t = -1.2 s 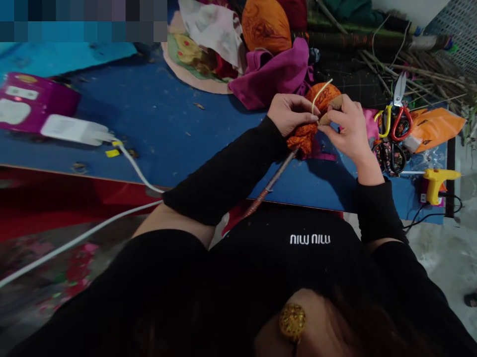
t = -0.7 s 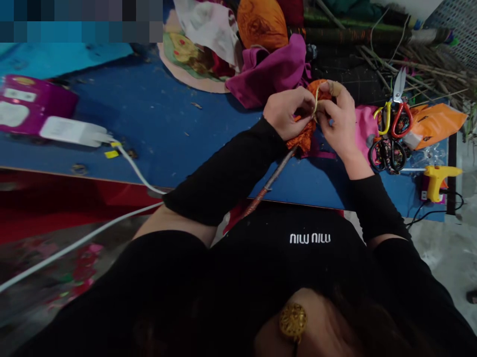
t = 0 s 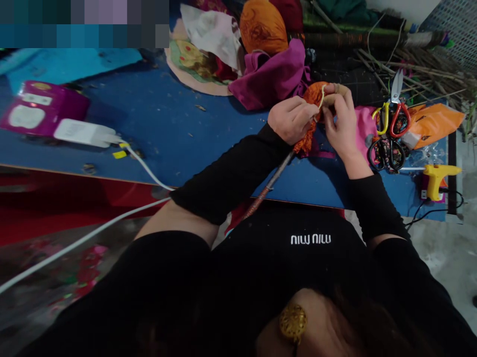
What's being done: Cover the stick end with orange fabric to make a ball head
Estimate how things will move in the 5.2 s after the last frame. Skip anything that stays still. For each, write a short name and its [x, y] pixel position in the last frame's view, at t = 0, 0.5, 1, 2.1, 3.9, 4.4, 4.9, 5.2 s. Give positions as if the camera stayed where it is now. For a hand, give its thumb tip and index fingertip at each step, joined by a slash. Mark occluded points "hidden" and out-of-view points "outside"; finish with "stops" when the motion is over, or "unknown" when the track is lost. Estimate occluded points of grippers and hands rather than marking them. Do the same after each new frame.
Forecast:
stick with orange fabric ball head: [306, 134] [306, 134] [307, 131] [305, 131] [358, 75] [317, 93] [333, 100] [333, 102]
cream string: [321, 100] [315, 103] [314, 113] [311, 117] [360, 58] [316, 81] [336, 85] [338, 87]
left hand: [322, 122]/[314, 121] [319, 117]/[314, 115] [313, 111]/[304, 111] [314, 97]/[301, 103] [348, 17]/[341, 53] [339, 27]/[346, 86] [327, 83]/[335, 87] [324, 85]/[330, 89]
right hand: [318, 109]/[313, 104] [319, 111]/[316, 111] [322, 112]/[320, 116] [318, 107]/[316, 124] [383, 45]/[358, 56] [320, 113]/[332, 87] [369, 87]/[360, 82] [373, 87]/[362, 83]

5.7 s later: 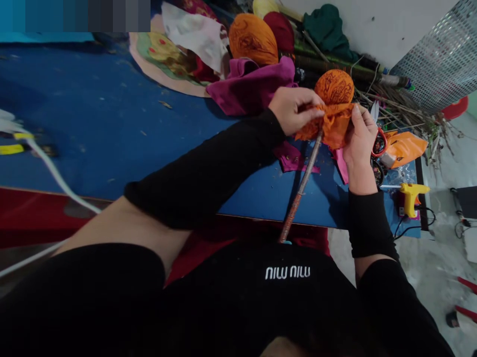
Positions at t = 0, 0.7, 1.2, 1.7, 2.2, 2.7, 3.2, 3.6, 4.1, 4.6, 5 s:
stick with orange fabric ball head: [326, 123] [323, 119] [324, 117] [331, 118] [316, 117] [319, 120] [321, 122] [320, 125] [319, 126] [320, 128] [320, 131]
cream string: hidden hidden hidden hidden [319, 104] [321, 107] [324, 111] [325, 113] [325, 113] [326, 114] [325, 117]
left hand: [327, 111]/[317, 115] [322, 67]/[321, 75] [314, 63]/[311, 71] unknown
right hand: [355, 107]/[344, 111] [347, 111]/[348, 106] [343, 110]/[340, 114] [351, 109]/[348, 113] [344, 111]/[359, 96] [333, 115]/[332, 118] [326, 115]/[324, 116] [330, 115]/[328, 120] [332, 115]/[329, 119] [326, 117]/[326, 114] [327, 114]/[327, 121]

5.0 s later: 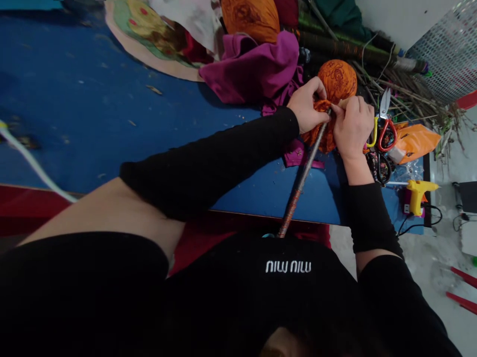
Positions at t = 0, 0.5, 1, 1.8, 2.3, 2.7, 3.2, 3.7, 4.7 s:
left hand: [324, 118]/[322, 103] [326, 117]/[326, 108] [327, 105]/[328, 110] [326, 83]/[313, 98] [324, 104]/[323, 105] [326, 107]/[323, 110] [330, 86]/[311, 95] unknown
right hand: [334, 103]/[333, 111] [344, 101]/[338, 112] [329, 102]/[329, 112] [340, 102]/[335, 118] [331, 109]/[333, 118] [330, 106]/[326, 109] [340, 95]/[340, 107] [335, 102]/[333, 109] [324, 104]/[325, 110]

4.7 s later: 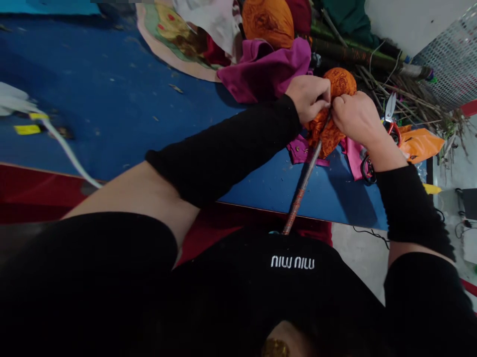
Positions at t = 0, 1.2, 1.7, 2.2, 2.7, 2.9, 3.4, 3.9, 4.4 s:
left hand: [326, 106]/[324, 106] [330, 119]/[329, 118] [329, 117]/[328, 123] [328, 107]/[327, 110] [329, 99]/[323, 104] [327, 99]/[322, 103] [334, 110]/[331, 107] [330, 109]/[328, 110] [328, 111]/[326, 112]
right hand: [331, 107]/[332, 113] [334, 119]/[337, 114] [336, 117]/[336, 120] [336, 108]/[332, 112] [344, 106]/[342, 114] [343, 106]/[340, 114] [338, 113]/[338, 117] [343, 112]/[341, 110] [332, 90]/[339, 66]

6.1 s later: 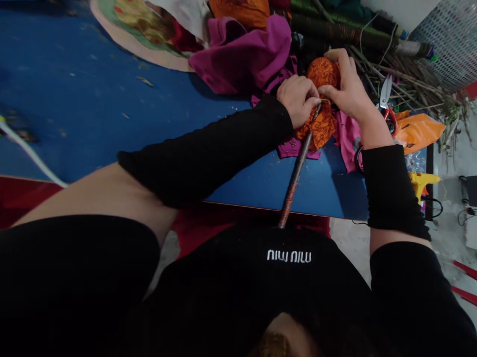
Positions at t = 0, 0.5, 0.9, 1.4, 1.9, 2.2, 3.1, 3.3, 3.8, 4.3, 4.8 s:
stick with orange fabric ball head: [317, 115] [317, 116] [317, 116] [316, 112] [317, 113] [315, 115] [315, 113] [315, 113] [316, 114] [317, 109] [321, 102]
cream string: [325, 101] [325, 100] [326, 101] [325, 98] [324, 95] [321, 96] [324, 98] [319, 96] [321, 99] [325, 96] [329, 92]
left hand: [322, 102]/[314, 104] [324, 108]/[322, 100] [324, 96]/[323, 109] [316, 99]/[315, 101] [316, 95]/[316, 96] [315, 96]/[315, 94] [316, 98]/[316, 96] [312, 99]/[316, 96] [314, 99]/[316, 95] [313, 90]/[310, 86] [324, 110]/[321, 94]
right hand: [317, 93]/[322, 60] [315, 91]/[324, 58] [318, 89]/[323, 57] [332, 74]/[336, 51] [323, 96]/[326, 99] [314, 95]/[321, 109] [312, 103]/[326, 99] [309, 93]/[318, 103] [322, 96]/[325, 113] [328, 94]/[326, 109] [340, 77]/[341, 113]

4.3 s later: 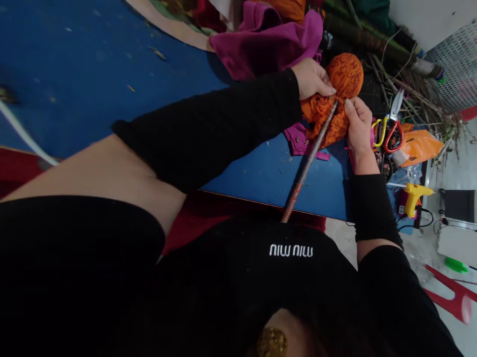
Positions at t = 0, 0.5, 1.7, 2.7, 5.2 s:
stick with orange fabric ball head: [331, 113] [338, 108] [352, 103] [355, 98] [355, 105]
cream string: [341, 102] [346, 100] [358, 88] hidden [358, 90]
left hand: [329, 94]/[329, 91] [338, 116]/[338, 100] [336, 81]/[342, 82] [343, 51]/[340, 67] [348, 69]/[347, 72]
right hand: [346, 101]/[338, 115] [361, 89]/[354, 121] [370, 100]/[370, 102] [373, 98]/[371, 107] [384, 96]/[372, 99]

